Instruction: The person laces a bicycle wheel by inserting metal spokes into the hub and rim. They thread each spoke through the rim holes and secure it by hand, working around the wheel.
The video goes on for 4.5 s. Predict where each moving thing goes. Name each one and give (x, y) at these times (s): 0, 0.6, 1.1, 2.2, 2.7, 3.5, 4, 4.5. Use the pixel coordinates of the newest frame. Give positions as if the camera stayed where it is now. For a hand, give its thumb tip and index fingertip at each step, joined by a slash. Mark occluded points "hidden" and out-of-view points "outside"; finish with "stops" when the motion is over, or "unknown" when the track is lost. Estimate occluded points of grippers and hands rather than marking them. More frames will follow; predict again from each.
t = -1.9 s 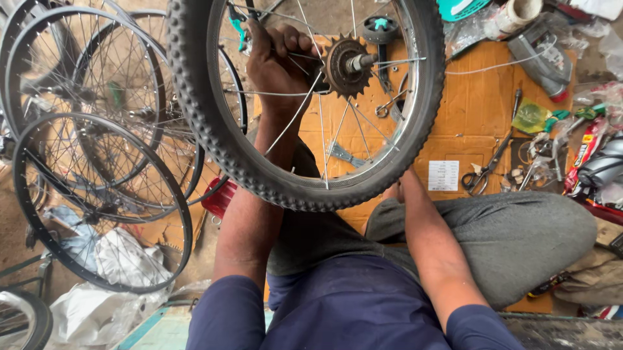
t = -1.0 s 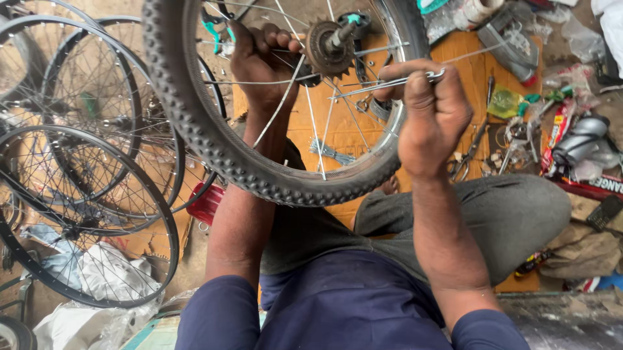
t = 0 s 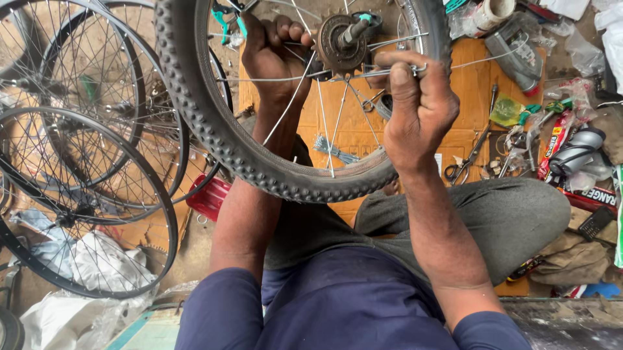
bicycle wheel with knobby tire: (325, 52) (326, 50) (320, 47) (322, 48) (321, 49) (324, 48) (328, 50) (358, 87)
small bunch of metal spokes: (380, 74) (381, 70) (399, 56) (386, 34) (380, 34) (375, 37) (481, 65) (408, 56)
left hand: (241, 19)/(269, 40) (238, 19)/(269, 40) (233, 19)/(266, 40) (240, 15)/(267, 36) (239, 15)/(266, 38) (239, 16)/(264, 42) (243, 20)/(269, 41) (294, 28)/(316, 56)
right hand: (401, 69)/(390, 62) (398, 67)/(391, 64) (416, 61)/(421, 71) (400, 31)/(398, 42) (397, 28)/(389, 28) (374, 31)/(373, 42) (498, 49)/(492, 35) (428, 24)/(412, 41)

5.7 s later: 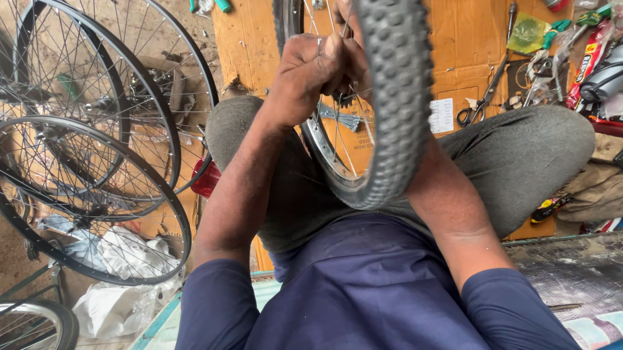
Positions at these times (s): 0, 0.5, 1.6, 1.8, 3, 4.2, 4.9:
bicycle wheel with knobby tire: (352, 83) (311, 72) (308, 58) (307, 59) (290, 39) (294, 55) (288, 61)
small bunch of metal spokes: (343, 27) (410, 96) (335, 88) hidden hidden hidden hidden
bundle of silver spokes: (340, 117) (340, 117) (340, 117) (340, 117) (340, 117) (316, 109) (291, 98)
left hand: (329, 49)/(344, 82) (225, 13)/(251, 39) (203, 49)/(233, 34) (201, 50)/(231, 38) (196, 0)/(219, 31) (182, 35)/(226, 44) (217, 56)/(241, 51)
right hand: (343, 9)/(337, 27) (434, 82)/(445, 68) (363, 91)/(372, 85) (324, 87)/(338, 67) (336, 99)/(337, 91) (307, 98)/(308, 99) (316, 81)/(314, 83)

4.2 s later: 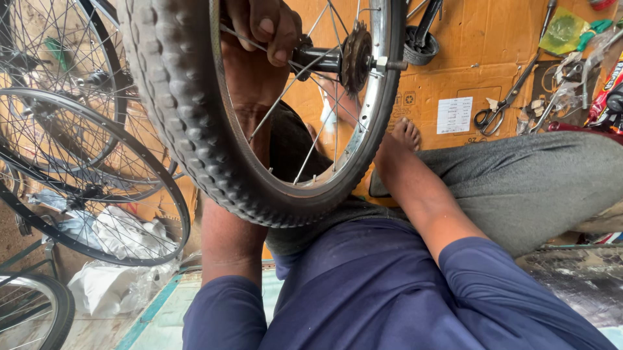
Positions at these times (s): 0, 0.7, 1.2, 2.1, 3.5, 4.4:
bicycle wheel with knobby tire: (321, 60) (315, 68) (324, 63) (326, 76) stops
metal spoke: hidden hidden hidden (394, 67) (371, 62) (376, 56)
bundle of silver spokes: (329, 107) (305, 96) (306, 87) stops
left hand: (194, 29)/(242, 40) (234, 58)/(260, 50) (201, 21)/(249, 49) (213, 39)/(259, 65) (192, 46)/(251, 63) (207, 39)/(251, 64)
right hand: (317, 87)/(317, 88) (327, 69)/(325, 71) outside (431, 73)/(414, 65) (406, 54)/(393, 46) (411, 46)/(391, 48)

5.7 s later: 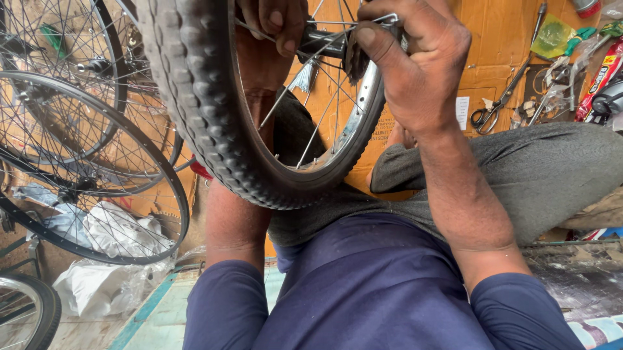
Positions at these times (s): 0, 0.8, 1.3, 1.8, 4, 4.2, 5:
bicycle wheel with knobby tire: (324, 44) (335, 50) (335, 20) outside (374, 90) (375, 87) (364, 85)
left hand: (205, 3)/(254, 37) (219, 10)/(262, 28) outside outside unknown
right hand: (361, 32)/(363, 9) (357, 69)/(369, 16) (473, 130)/(487, 111) (372, 86)/(393, 39) (399, 143)/(384, 129) (404, 136)/(385, 123) (409, 133)/(385, 112)

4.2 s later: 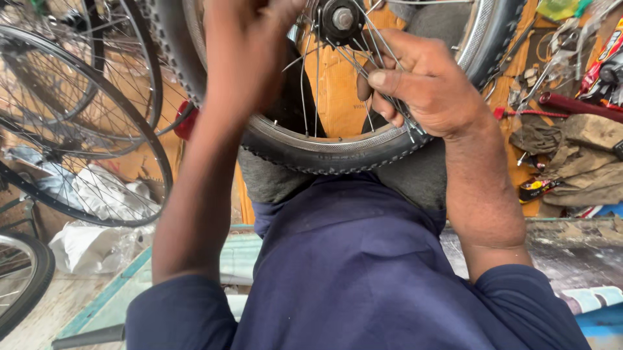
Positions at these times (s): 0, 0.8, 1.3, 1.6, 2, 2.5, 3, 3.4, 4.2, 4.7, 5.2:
bicycle wheel with knobby tire: (341, 19) (334, 25) (329, 29) (330, 34) (334, 39) (331, 35) (326, 22) (328, 9) (329, 21) (328, 23) (319, 22)
left hand: outside (344, 138)/(338, 136) (342, 107)/(330, 101) (339, 91)/(324, 105) (313, 109)/(302, 99) (352, 90)/(352, 81) (346, 87)/(342, 64) (347, 73)/(342, 44) (346, 78)/(343, 62) (340, 77)/(343, 53) (322, 88)/(311, 91)
right hand: (372, 77)/(355, 65) (378, 74)/(357, 54) (368, 79)/(352, 59) (363, 84)/(353, 63) (364, 87)/(356, 64) (371, 79)/(361, 36) (401, 26)/outside (423, 22)/(432, 6) (372, 84)/(373, 71) (384, 79)/(386, 72) (388, 72)/(404, 70)

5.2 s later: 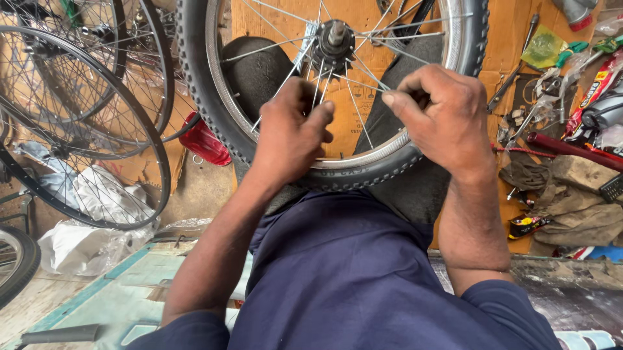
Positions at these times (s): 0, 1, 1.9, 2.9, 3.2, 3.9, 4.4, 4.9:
left hand: (330, 102)/(320, 104) (320, 140)/(313, 119) (354, 140)/(345, 127) (320, 139)/(323, 118) (282, 137)/(273, 119) (324, 150)/(324, 136) (331, 149)/(330, 137) (353, 202)/(333, 151)
right hand: (391, 93)/(405, 92) (398, 119)/(411, 96) (401, 103)/(408, 84) (343, 128)/(341, 113) (349, 145)/(328, 127) (338, 134)/(333, 114) (336, 116)/(342, 111) (364, 145)/(339, 141)

